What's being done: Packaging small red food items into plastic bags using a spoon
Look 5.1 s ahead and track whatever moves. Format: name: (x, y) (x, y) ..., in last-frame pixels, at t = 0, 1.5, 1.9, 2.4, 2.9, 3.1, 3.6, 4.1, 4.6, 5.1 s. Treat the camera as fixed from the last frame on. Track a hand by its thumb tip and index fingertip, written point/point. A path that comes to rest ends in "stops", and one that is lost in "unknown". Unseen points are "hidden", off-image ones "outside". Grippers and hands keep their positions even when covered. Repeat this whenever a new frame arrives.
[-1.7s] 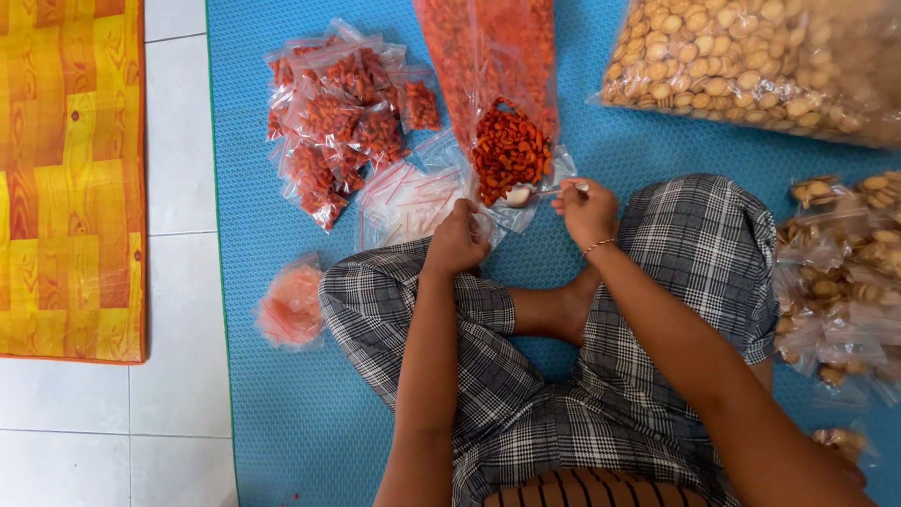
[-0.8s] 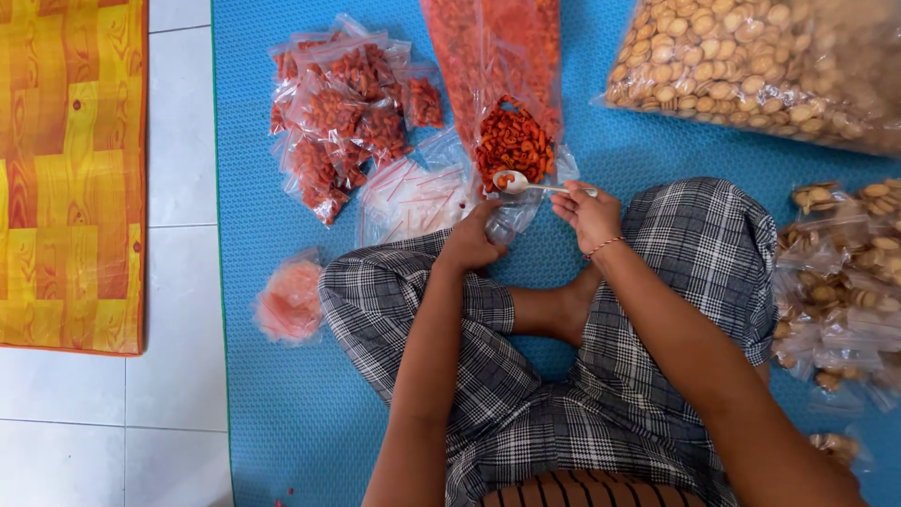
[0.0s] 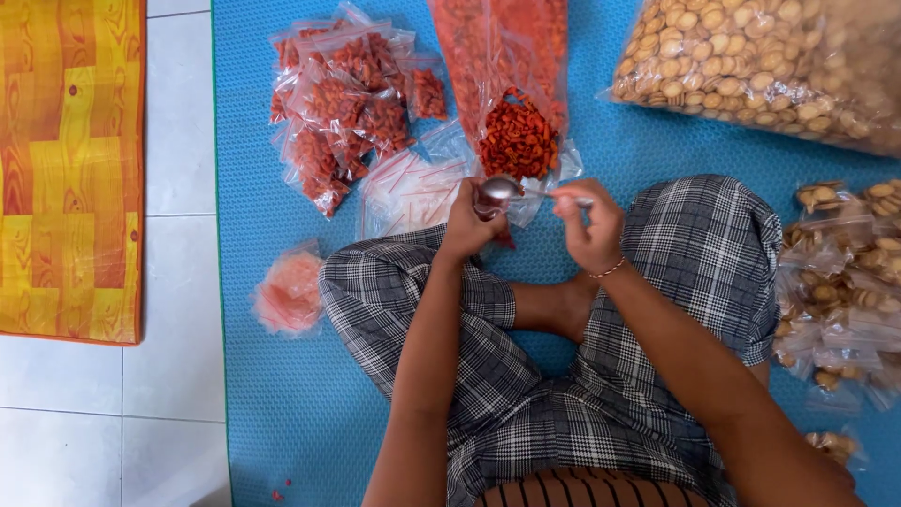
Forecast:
metal spoon: (527, 193) (528, 196) (530, 193) (552, 191) (547, 193) (540, 196) (538, 198) (540, 197) (518, 208) (543, 186)
left hand: (502, 215)/(489, 188) (502, 240)/(483, 197) (507, 241)/(492, 193) (506, 238)/(493, 202) (508, 240)/(496, 210) (509, 240)/(496, 211) (509, 245)/(501, 201) (507, 232)/(491, 207) (512, 218)/(484, 195) (498, 225)/(479, 201)
right hand: (565, 195)/(556, 193) (563, 190)/(557, 188) (566, 190)/(559, 188) (596, 180)/(585, 182) (585, 191)/(575, 188) (576, 191)/(567, 190) (573, 193)/(564, 191) (576, 184)/(568, 186) (550, 216)/(538, 212) (571, 186)/(565, 183)

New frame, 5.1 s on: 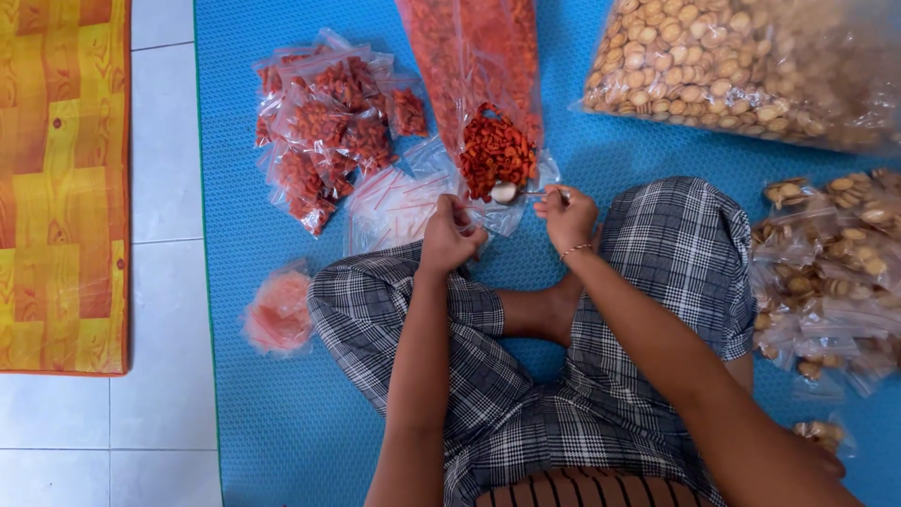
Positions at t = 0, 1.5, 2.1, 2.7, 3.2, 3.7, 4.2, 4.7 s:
metal spoon: (524, 193) (521, 191) (520, 194) (523, 201) (513, 206) (521, 198) (517, 196) (505, 198)
right hand: (551, 191)/(545, 190) (557, 192)/(549, 189) (568, 184)/(558, 186) (556, 192)/(549, 192) (550, 201)/(540, 198) (550, 200)/(543, 195) (553, 198)/(545, 194) (556, 190)/(546, 192)

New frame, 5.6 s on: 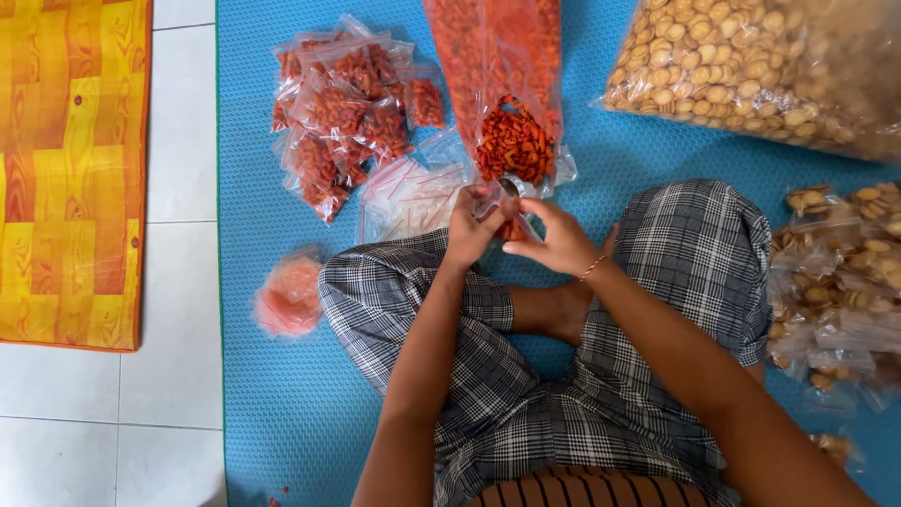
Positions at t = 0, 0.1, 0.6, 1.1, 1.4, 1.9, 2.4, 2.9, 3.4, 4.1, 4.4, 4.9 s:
small clear zip bag: (501, 215) (504, 217) (509, 188) (504, 180) (508, 184) (510, 188) (511, 195) (518, 207) (518, 215) (511, 215) stops
left hand: (510, 204)/(488, 191) (515, 207)/(489, 188) (516, 218)/(508, 192) (512, 222)/(501, 187) (513, 219)/(502, 191) (511, 217)/(505, 194) (511, 219)/(506, 193) (517, 218)/(516, 201) (516, 211)/(518, 194) (509, 205)/(510, 199) (516, 208)/(514, 204) (505, 205)/(499, 203)
right hand: (505, 248)/(515, 200) (513, 224)/(513, 208) (515, 224)/(525, 185) (515, 220)/(523, 201) (514, 218)/(521, 193) (514, 216)/(521, 192) (519, 209)/(530, 181) (525, 199)/(532, 178) (527, 195)/(530, 184) (519, 209)/(514, 203) (521, 209)/(517, 210) (522, 205)/(523, 208)

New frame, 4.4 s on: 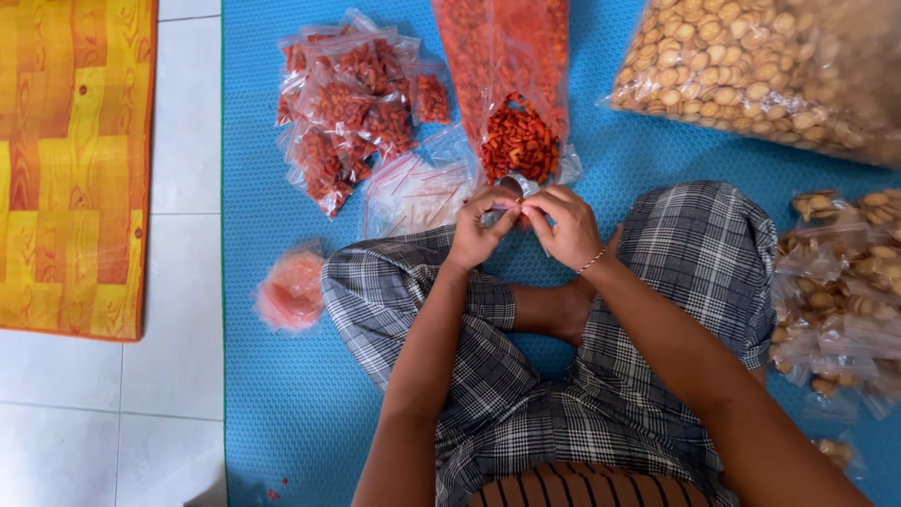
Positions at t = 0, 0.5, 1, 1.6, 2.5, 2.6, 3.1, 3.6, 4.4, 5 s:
small clear zip bag: (517, 215) (510, 212) (520, 215) (527, 218) (517, 218) (518, 219) (528, 204) (409, 157) (347, 68) (347, 68)
left hand: (521, 208)/(519, 203) (510, 204)/(504, 202) (505, 202)/(496, 205) (516, 204)/(519, 202) (520, 211)/(516, 208) (521, 213)/(517, 210) (526, 222)/(519, 204) (403, 158)/(391, 162) (434, 184)/(412, 175) (422, 169)/(417, 168)
right hand: (526, 208)/(522, 209) (527, 204)/(528, 208) (526, 213)/(531, 194) (532, 204)/(534, 188) (522, 212)/(523, 209) (521, 213)/(523, 210) (549, 184)/(557, 167) (551, 188)/(554, 174) (534, 200)/(531, 189) (528, 214)/(536, 215)

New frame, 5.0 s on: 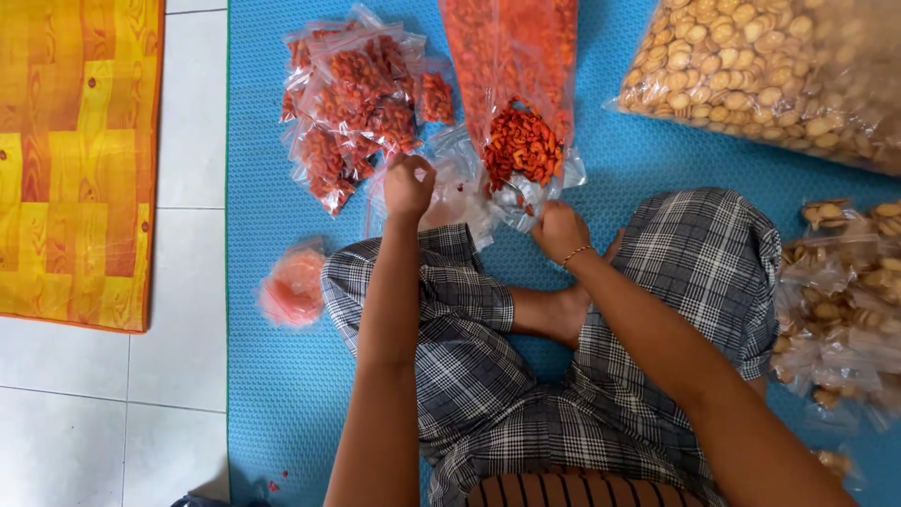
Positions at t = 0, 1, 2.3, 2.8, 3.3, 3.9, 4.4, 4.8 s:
metal spoon: (529, 210) hidden (612, 235) (568, 267) (584, 229) (584, 252) (554, 222) (554, 217)
small clear zip bag: (439, 186) (501, 230) (527, 252) (522, 246) (471, 223) (470, 222) (487, 224) (499, 229)
left hand: (432, 173)/(427, 172) (484, 221)/(484, 224) (529, 257)/(541, 214) (545, 261)/(531, 230) (491, 208)/(458, 189) (488, 205)/(456, 190) (511, 226)/(481, 206) (520, 240)/(494, 214)
right hand: (538, 221)/(546, 222) (530, 224)/(532, 183) (542, 241)/(538, 234) (539, 240)/(523, 235) (594, 226)/(581, 223) (583, 238)/(574, 238) (548, 230)/(537, 222) (555, 220)/(543, 212)

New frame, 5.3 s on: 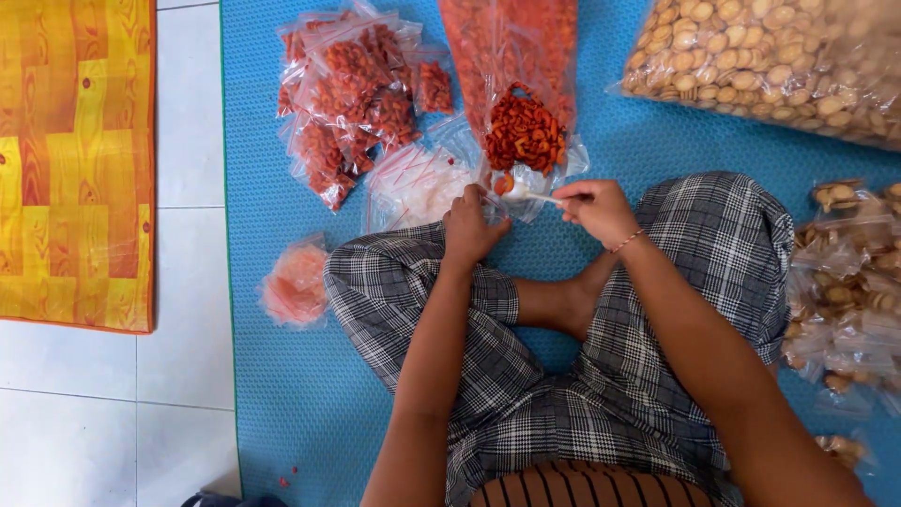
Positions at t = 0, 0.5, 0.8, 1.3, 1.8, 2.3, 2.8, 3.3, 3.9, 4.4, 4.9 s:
metal spoon: (534, 194) (527, 186) (532, 190) (539, 179) (540, 181) (528, 174) (531, 174) (542, 177) (573, 187) (538, 186) (523, 205)
left hand: (509, 223)/(483, 197) (506, 214)/(480, 193) (514, 226)/(490, 202) (517, 234)/(495, 210) (517, 231)/(494, 209) (517, 229)/(492, 206) (518, 221)/(492, 196) (511, 203)/(483, 182) (513, 209)/(487, 192) (519, 221)/(490, 196) (517, 216)/(489, 192)
right hand: (564, 203)/(557, 192) (555, 186)/(548, 180) (563, 187)/(557, 184) (572, 185)/(564, 179) (572, 187)/(565, 184) (556, 181)/(550, 177) (550, 180)/(546, 176) (586, 178)/(572, 174) (590, 185)/(585, 185) (574, 190)/(566, 185) (548, 202)/(538, 201)

